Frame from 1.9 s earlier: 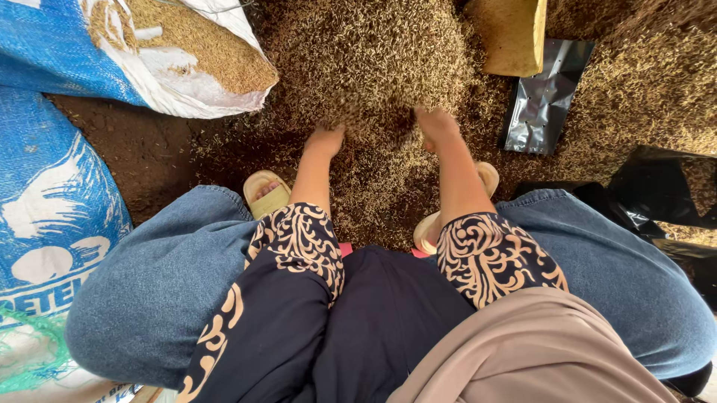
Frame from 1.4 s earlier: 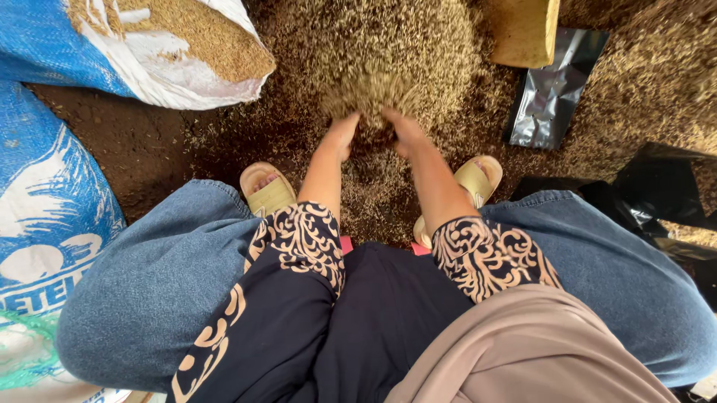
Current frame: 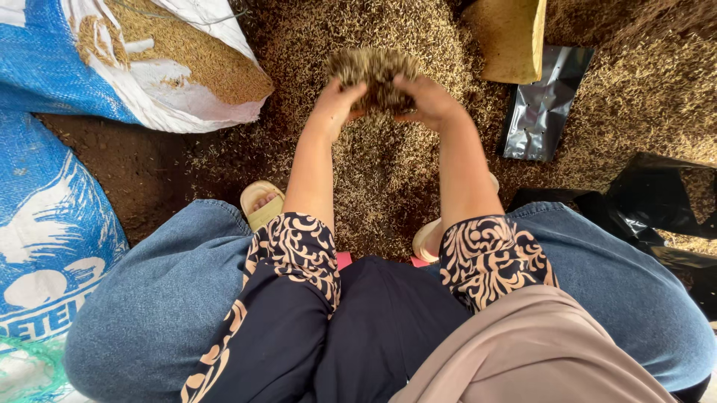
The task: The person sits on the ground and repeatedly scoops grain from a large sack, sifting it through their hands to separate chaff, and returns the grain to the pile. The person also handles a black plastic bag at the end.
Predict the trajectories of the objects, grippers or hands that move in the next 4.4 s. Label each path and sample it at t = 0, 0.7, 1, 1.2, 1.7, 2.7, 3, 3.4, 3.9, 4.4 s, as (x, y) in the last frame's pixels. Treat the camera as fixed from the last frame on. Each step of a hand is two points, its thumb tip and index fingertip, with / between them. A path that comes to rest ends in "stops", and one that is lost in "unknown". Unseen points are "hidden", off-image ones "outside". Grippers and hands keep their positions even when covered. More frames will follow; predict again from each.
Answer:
pile of grain husks and soil: (367, 73) (360, 28) (362, 31) (369, 34) (372, 53) (366, 36) (367, 40) (365, 40) (368, 32) (366, 46)
left hand: (366, 89)/(350, 82) (298, 63)/(273, 73) (299, 57)/(280, 68) (294, 59)/(291, 74) (311, 60)/(321, 70) (296, 13)/(262, 7) (300, 16)/(277, 25) (306, 14)/(306, 27) outside/(339, 12) outside/(262, 1)
right hand: (397, 77)/(401, 79) (451, 8)/(456, 25) outside/(453, 21) outside/(450, 16) (427, 26)/(405, 37) outside outside outside outside outside

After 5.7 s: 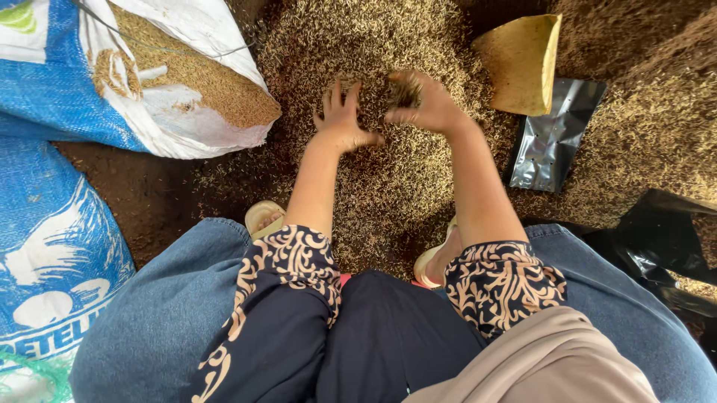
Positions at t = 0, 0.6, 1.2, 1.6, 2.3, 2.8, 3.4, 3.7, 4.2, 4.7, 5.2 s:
stack of black plastic bags: (553, 135) (553, 135) (553, 135) (553, 135) (553, 135) (553, 135) (560, 119) (562, 133) (605, 131) (457, 73) (384, 90)
pile of grain husks and soil: (375, 87) (370, 101) (371, 98) (378, 129) (385, 85) (382, 105) (377, 137) stops
left hand: (385, 143)/(356, 84) (357, 119)/(334, 83) (371, 153)/(347, 119) (360, 146)/(351, 139) (389, 134)/(377, 88) (388, 167)/(368, 136) (414, 193)/(409, 164) (413, 192)/(408, 164) (418, 186)/(409, 158) (422, 110)/(410, 78) (367, 116)/(396, 115)
right hand: (382, 123)/(391, 81) (390, 128)/(387, 97) (408, 124)/(397, 102) (434, 104)/(432, 102) (391, 72)/(417, 48) (408, 138)/(433, 111) (524, 169)/(554, 164) (518, 180)/(564, 169) (584, 179)/(589, 181) (469, 123)/(476, 119) (374, 137)/(391, 119)

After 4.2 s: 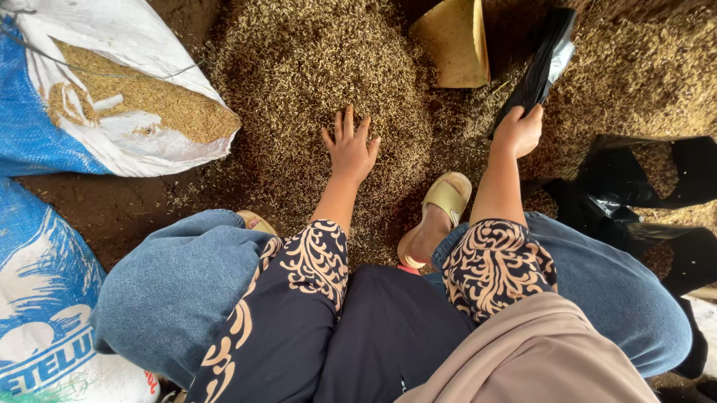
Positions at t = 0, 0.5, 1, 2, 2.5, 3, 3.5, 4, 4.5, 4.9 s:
stack of black plastic bags: (538, 74) (383, 32) (327, 64) (329, 61) (334, 68) (338, 63) (295, 74) (324, 47) (424, 65) (531, 78)
single black plastic bag: hidden hidden hidden hidden hidden (375, 78) (442, 26) (374, 131) (353, 96) (338, 78)
left hand: (379, 138)/(368, 118) (356, 50)/(348, 39) (320, 77)/(348, 80) (344, 78)/(338, 73) (347, 94)/(343, 83) (351, 85)/(352, 87) (295, 89)/(298, 87) (299, 59)/(310, 46) (347, 87)/(345, 80) (326, 72)/(321, 65)
right hand: (525, 108)/(532, 111) (392, 46)/(397, 44) (324, 84)/(339, 74) (350, 73)/(347, 79) (355, 80)/(352, 84) (372, 52)/(377, 64) (464, 7)/(461, 9) (378, 27)/(357, 42) (445, 63)/(444, 50) (522, 93)/(534, 83)

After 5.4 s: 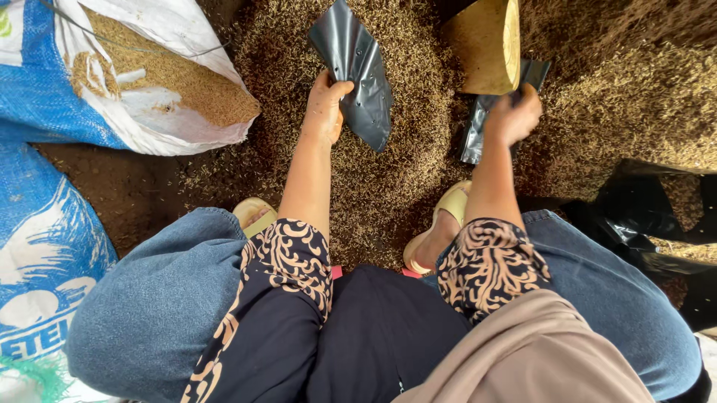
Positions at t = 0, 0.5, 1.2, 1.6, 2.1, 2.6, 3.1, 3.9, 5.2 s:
stack of black plastic bags: (501, 114) (519, 123) stops
single black plastic bag: (354, 74) (344, 67) (349, 82) (357, 74) (359, 76) (346, 73) (344, 67) (368, 65) (377, 69)
left hand: (353, 84)/(346, 63) (308, 54)/(310, 48) (341, 55)/(342, 60) (329, 59)/(337, 58) (324, 68)/(336, 69) (306, 57)/(295, 60) (359, 62)/(360, 64) (362, 67)/(364, 76) (340, 53)/(349, 49)
right hand: (500, 93)/(526, 88) (375, 82)/(376, 77) (364, 57)/(363, 59) (374, 51)/(368, 56) (388, 50)/(388, 51) (376, 81)/(385, 88) (360, 80)/(364, 77) (377, 59)/(376, 53) (407, 31)/(387, 45)

